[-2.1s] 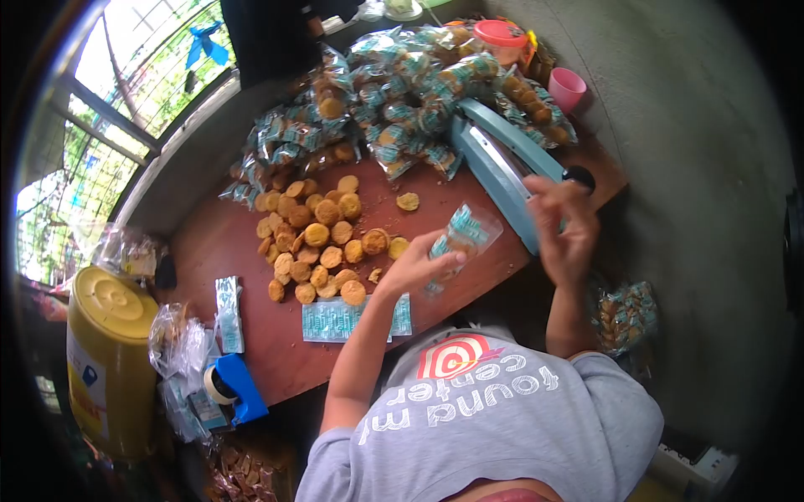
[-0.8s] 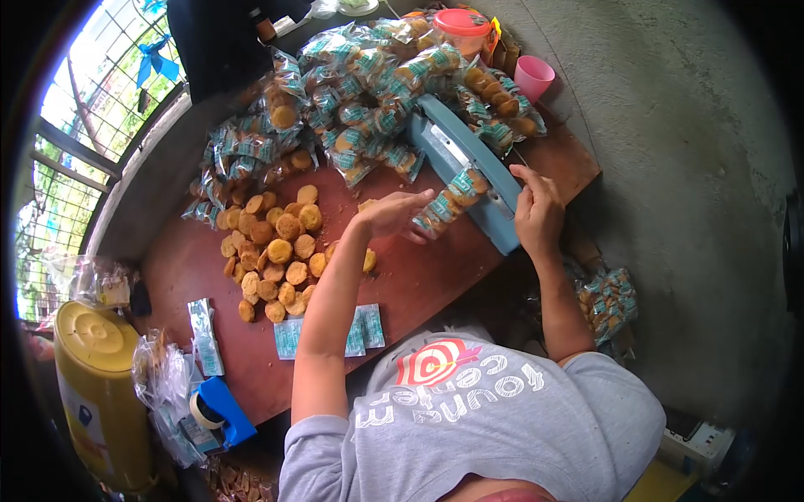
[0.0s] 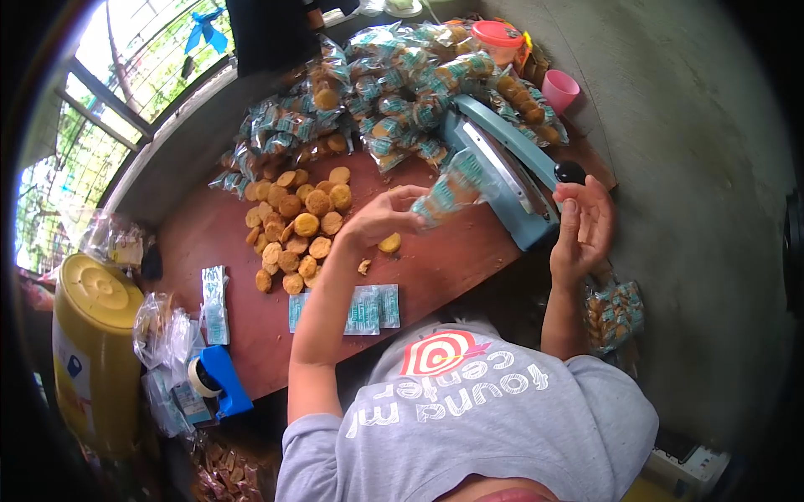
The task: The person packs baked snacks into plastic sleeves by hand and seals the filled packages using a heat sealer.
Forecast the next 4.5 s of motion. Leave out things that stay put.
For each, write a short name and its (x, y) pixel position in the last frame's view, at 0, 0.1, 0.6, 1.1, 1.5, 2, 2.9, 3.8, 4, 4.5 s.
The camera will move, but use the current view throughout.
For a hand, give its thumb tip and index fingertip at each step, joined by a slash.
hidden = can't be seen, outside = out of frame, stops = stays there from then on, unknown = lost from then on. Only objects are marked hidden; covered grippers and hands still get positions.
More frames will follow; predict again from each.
teal-printed plastic snack sleeve: (448, 191) (418, 212) (267, 88) hidden hidden hidden hidden hidden hidden hidden
teal-printed plastic snack sleeve: hidden hidden hidden hidden (309, 313) (289, 316) (329, 316) (311, 299) (314, 296) (330, 290)
round golden biscuit: hidden hidden hidden hidden hidden hidden (304, 277) (317, 314) (319, 312) hidden
round golden biscuit: hidden hidden hidden hidden hidden hidden hidden (303, 228) (313, 220) (323, 282)
left hand: (425, 220)/(433, 195) (387, 231)/(400, 199) (235, 145)/(244, 141) (262, 264)/(266, 261) (297, 322)/(289, 326) (264, 320)/(258, 315) (313, 293)/(303, 280) (323, 313)/(320, 298) (329, 313)/(323, 296) (339, 304)/(332, 286)
right hand: (568, 202)/(584, 179) (558, 202)/(575, 176) (529, 200)/(540, 172) (491, 203)/(495, 177) (428, 218)/(425, 190) (311, 269)/(294, 263) (309, 271)/(299, 264) (305, 237)/(293, 220) (313, 233)/(303, 220) (318, 280)/(319, 277)

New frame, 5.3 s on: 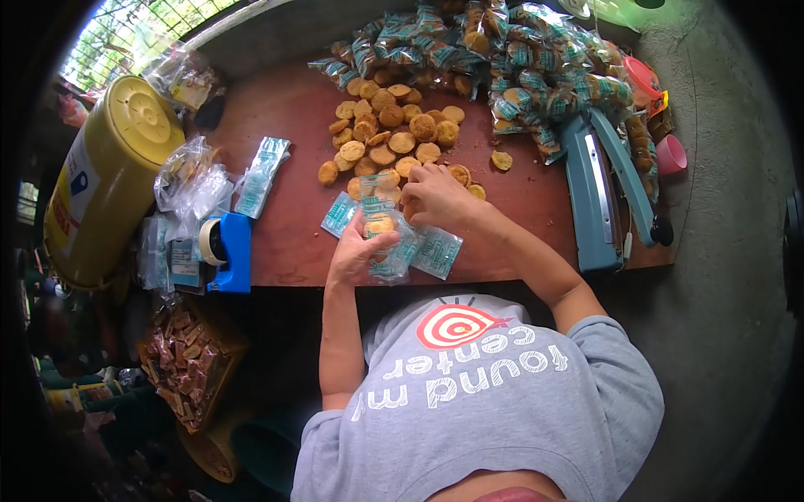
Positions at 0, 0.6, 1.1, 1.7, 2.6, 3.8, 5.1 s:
teal-printed plastic snack sleeve: (379, 213) (382, 210) (398, 204) (398, 215) (403, 202) (519, 212) (568, 198)
round golden biscuit: (412, 208) (417, 197) (403, 188) hidden hidden hidden hidden
left hand: (398, 235)/(385, 212) (402, 235)/(387, 207) (422, 230)/(400, 191) (396, 201)/(406, 195) (420, 238)/(405, 202) (515, 229)/(523, 209) (566, 168)/(556, 192)
right hand: (416, 218)/(410, 204) (423, 205)/(415, 186) (404, 179)/(399, 169) (393, 173)/(388, 165) (418, 174)/(402, 168) (631, 204)/(642, 189) (638, 226)/(641, 209)

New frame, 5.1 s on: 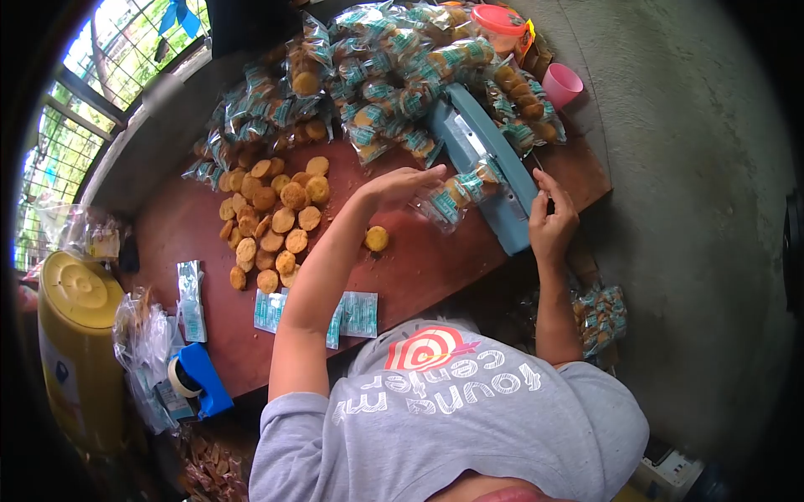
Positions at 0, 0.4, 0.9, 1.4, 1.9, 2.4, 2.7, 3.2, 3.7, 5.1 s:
teal-printed plastic snack sleeve: (461, 192) (461, 193) (370, 182) hidden hidden hidden hidden hidden hidden hidden
teal-printed plastic snack sleeve: hidden hidden hidden hidden (269, 312) (264, 322) (263, 325) (252, 328) (299, 303) (287, 296)
round golden biscuit: hidden hidden hidden hidden (200, 401) (200, 401) (197, 394) (216, 367) (167, 417) hidden
left hand: (441, 169)/(446, 193) (451, 189)/(451, 194) (314, 220)/(339, 184) (207, 220)/(219, 226) (267, 325)/(252, 327) (259, 331)/(255, 331) (257, 328)/(253, 323) (232, 321)/(230, 310) (285, 290)/(280, 276) (304, 314)/(304, 296)
right hand: (543, 192)/(539, 172) (546, 191)/(549, 173) (580, 228)/(613, 204) (514, 205)/(536, 175) (341, 238)/(326, 219) (261, 291)/(238, 274) (269, 291)/(257, 274) (291, 253)/(289, 242) (277, 276)/(274, 263) (286, 217)/(274, 214)

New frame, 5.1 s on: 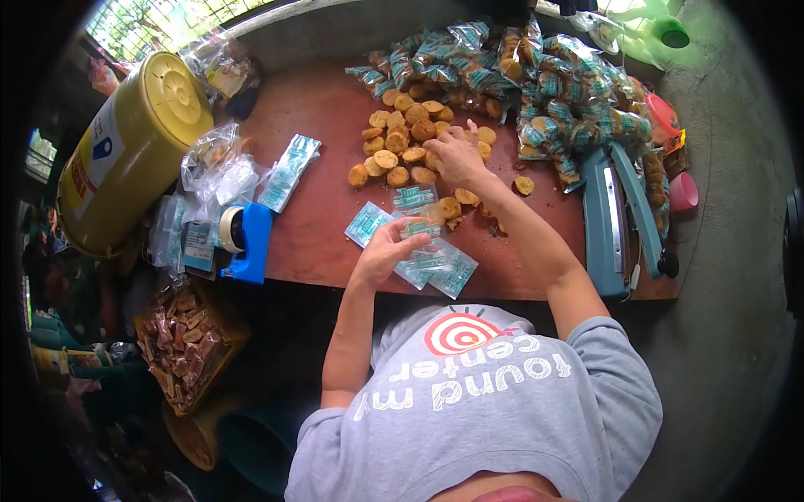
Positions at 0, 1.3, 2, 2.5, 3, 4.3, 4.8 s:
round golden biscuit: hidden (465, 195) (447, 172) (439, 183) (426, 214) hidden hidden
round golden biscuit: hidden hidden hidden hidden hidden (444, 156) (424, 202)
left hand: (428, 236)/(430, 223) (421, 227)/(421, 209) (450, 247)/(435, 213) (451, 241)/(436, 211) (442, 227)/(437, 219) (442, 233)/(433, 214) (431, 215)/(436, 210)
right hand: (439, 156)/(429, 147) (464, 197)/(459, 186) (458, 167)/(453, 159) (448, 176)/(447, 173) (422, 209)/(419, 201) (455, 148)/(452, 141) (426, 195)/(423, 191)

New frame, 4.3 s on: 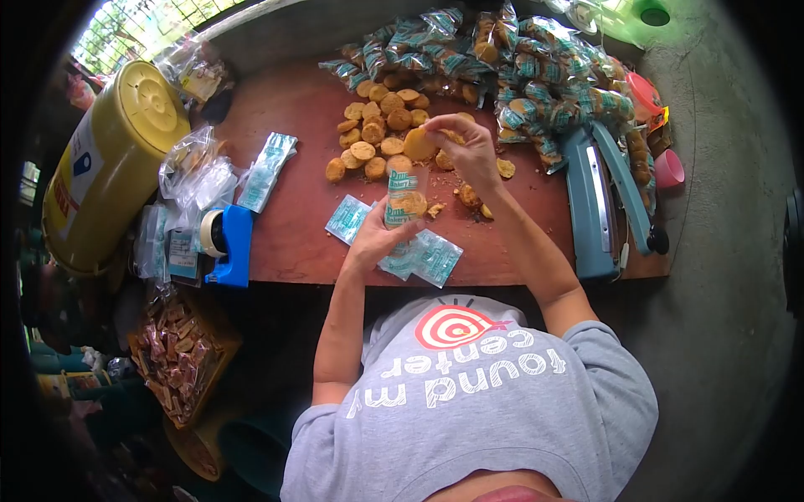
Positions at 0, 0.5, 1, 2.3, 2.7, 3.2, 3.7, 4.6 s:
teal-printed plastic snack sleeve: (404, 203) (403, 212) (405, 224) (449, 207) (565, 220) (580, 206) (578, 208) (571, 155)
round golden biscuit: (420, 143) (402, 191) (408, 205) hidden hidden hidden hidden hidden
left hand: (422, 222)/(413, 202) (410, 204)/(415, 198) (416, 212)/(420, 208) (459, 201)/(463, 197) (565, 229)/(561, 221) (613, 200)/(592, 211) (584, 206)/(566, 209) (527, 165)/(541, 156)
right hand: (430, 134)/(427, 127) (403, 183)/(401, 179) (408, 158)/(399, 164) (457, 179)/(455, 180) (656, 225)/(670, 210) (648, 215)/(656, 204) (636, 236)/(640, 215) (672, 247)/(693, 241)

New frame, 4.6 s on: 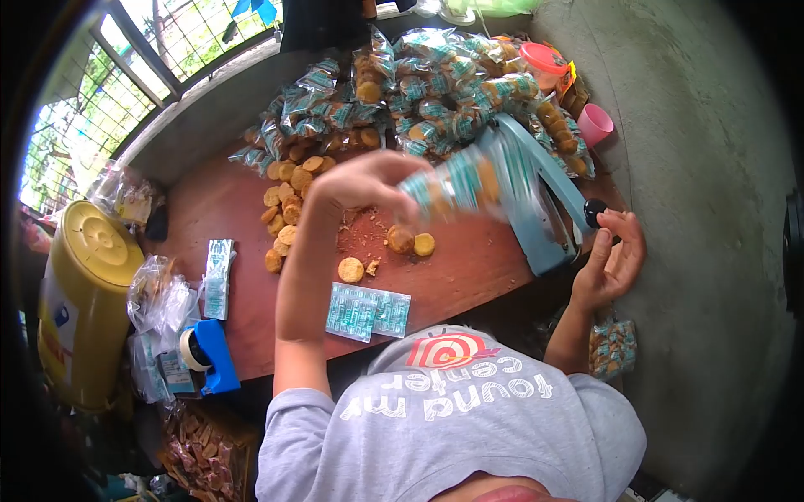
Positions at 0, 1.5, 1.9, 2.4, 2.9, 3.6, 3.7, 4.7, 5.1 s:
teal-printed plastic snack sleeve: hidden (283, 298) (280, 296) (342, 268) (348, 275) (363, 273) (365, 274) hidden hidden
round golden biscuit: hidden hidden (320, 236) (336, 230) (346, 245) (355, 265) hidden hidden hidden
left hand: (415, 218)/(436, 192) (277, 302)/(270, 301) (268, 305)/(259, 300) (326, 263)/(322, 254) (331, 262)/(327, 251) (353, 260)/(355, 244) (368, 274)/(373, 257) unknown
right hand: (605, 229)/(627, 214) (282, 262)/(258, 255) (331, 235)/(317, 228) (344, 228)/(330, 218) (353, 251)/(343, 238) (362, 264)/(354, 255) (362, 268)/(354, 259) (386, 243)/(372, 215) (382, 250)/(366, 221)

